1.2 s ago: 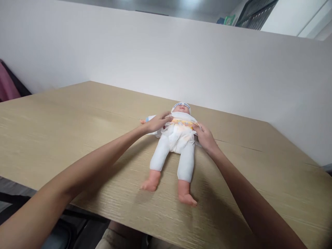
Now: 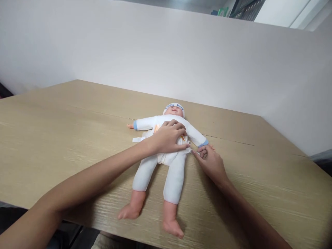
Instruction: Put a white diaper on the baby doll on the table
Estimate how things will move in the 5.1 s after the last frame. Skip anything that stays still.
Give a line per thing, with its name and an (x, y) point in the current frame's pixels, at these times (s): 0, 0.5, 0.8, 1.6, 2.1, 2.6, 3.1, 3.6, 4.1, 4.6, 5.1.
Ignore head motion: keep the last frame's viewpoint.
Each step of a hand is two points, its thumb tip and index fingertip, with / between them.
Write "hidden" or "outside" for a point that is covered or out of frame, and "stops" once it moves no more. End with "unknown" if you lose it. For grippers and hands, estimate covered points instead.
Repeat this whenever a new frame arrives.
white diaper with orange print: (170, 148) (170, 148) (170, 148) (168, 144) (167, 145) (166, 146) (167, 146) (164, 144) (168, 145) (168, 144) (168, 143)
left hand: (190, 145)/(186, 137) (189, 151)/(187, 137) (187, 150)/(188, 133) (162, 131)/(166, 125) (146, 140)/(141, 139) (154, 125)/(150, 133) (155, 123)/(154, 123) (153, 128)/(150, 126) (158, 163)/(154, 159) (162, 158)/(155, 159) (160, 157)/(156, 155)
right hand: (193, 149)/(199, 152) (199, 142)/(205, 153) (181, 130)/(186, 140) (184, 147)/(178, 133) (152, 131)/(155, 131) (154, 134)/(156, 121) (160, 126)/(156, 121) (172, 127)/(160, 118) (172, 171)/(169, 174) (167, 165)/(168, 159) (168, 164)/(171, 158)

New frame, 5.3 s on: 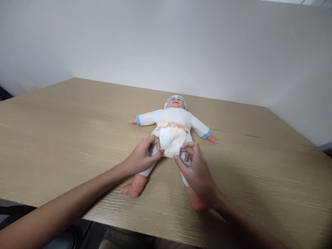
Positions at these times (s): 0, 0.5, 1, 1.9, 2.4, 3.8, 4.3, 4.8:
baby doll in white outfit: (173, 129) (173, 129) (173, 129) (173, 129) (173, 129) (174, 130) outside outside
left hand: (163, 151)/(159, 149) (163, 150)/(161, 147) (165, 148)/(163, 147) (168, 152)/(166, 152) (165, 145)/(166, 147) (157, 121)/(151, 118) unknown
right hand: (177, 154)/(183, 148) (179, 154)/(182, 153) (178, 154)/(180, 153) (179, 154)/(183, 159) (179, 150)/(180, 154) (194, 124)/(195, 124) outside/(219, 229) outside

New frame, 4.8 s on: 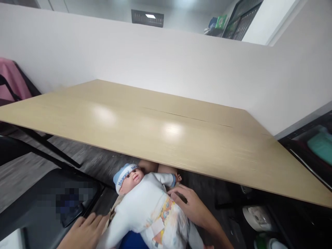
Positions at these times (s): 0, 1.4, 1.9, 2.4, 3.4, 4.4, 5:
baby doll in white outfit: (153, 211) hidden (146, 206) (142, 210) (139, 205) (146, 217) (166, 161)
white diaper with orange print: (166, 223) (178, 235) (175, 204) (173, 182) (167, 185) hidden hidden
right hand: (170, 191)/(165, 192) (183, 232)/(185, 239) unknown

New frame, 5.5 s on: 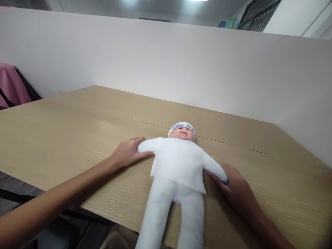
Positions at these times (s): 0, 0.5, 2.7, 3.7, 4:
baby doll in white outfit: (178, 173) (182, 140) (184, 154) stops
white diaper with orange print: hidden hidden outside outside (162, 242)
left hand: (154, 152)/(144, 148) (159, 130)/(155, 123) outside outside (140, 217)/(154, 202)
right hand: (211, 171)/(212, 168) (204, 143)/(207, 140) outside outside/(158, 214) outside/(157, 216)

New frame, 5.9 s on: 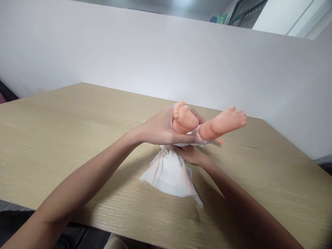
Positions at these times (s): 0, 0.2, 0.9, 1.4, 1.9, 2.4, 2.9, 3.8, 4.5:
baby doll in white outfit: (184, 126) (185, 130) (178, 139) stops
white diaper with orange print: (170, 171) (171, 172) (172, 175) (172, 175) (171, 172) (180, 147) (179, 136) (175, 153) (177, 154)
left hand: (203, 142)/(202, 132) (199, 149)/(205, 139) (145, 177)/(158, 173) (141, 175)/(158, 180) (156, 179)/(156, 175) (171, 131)/(166, 134) (173, 118)/(168, 123) (199, 146)/(194, 142) (197, 154)/(193, 140)
right hand: (187, 132)/(181, 139) (186, 152)/(185, 156) (207, 173)/(190, 173) (202, 174)/(189, 174) (190, 184)/(181, 174) (199, 143)/(200, 151) (190, 123)/(186, 129) (203, 157)/(205, 158) (208, 150)/(212, 157)

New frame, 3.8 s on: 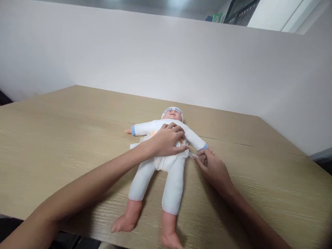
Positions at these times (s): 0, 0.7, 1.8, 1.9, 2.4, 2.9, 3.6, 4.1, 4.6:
white diaper with orange print: (168, 154) (170, 154) (166, 149) (165, 149) (164, 152) (166, 151) (165, 151) (167, 148) (167, 146)
left hand: (190, 146)/(186, 142) (189, 153)/(186, 140) (142, 143)/(140, 141) (142, 144)/(136, 143) (151, 131)/(144, 139) (157, 130)/(155, 131) (157, 178)/(153, 177) (163, 162)/(150, 164) (161, 160)/(155, 161)
right hand: (196, 156)/(198, 157) (200, 149)/(205, 157) (177, 139)/(173, 135) (161, 138)/(158, 135) (152, 140)/(153, 121) (159, 132)/(157, 123) (171, 190)/(166, 194) (170, 166)/(170, 165) (168, 168)/(170, 162)

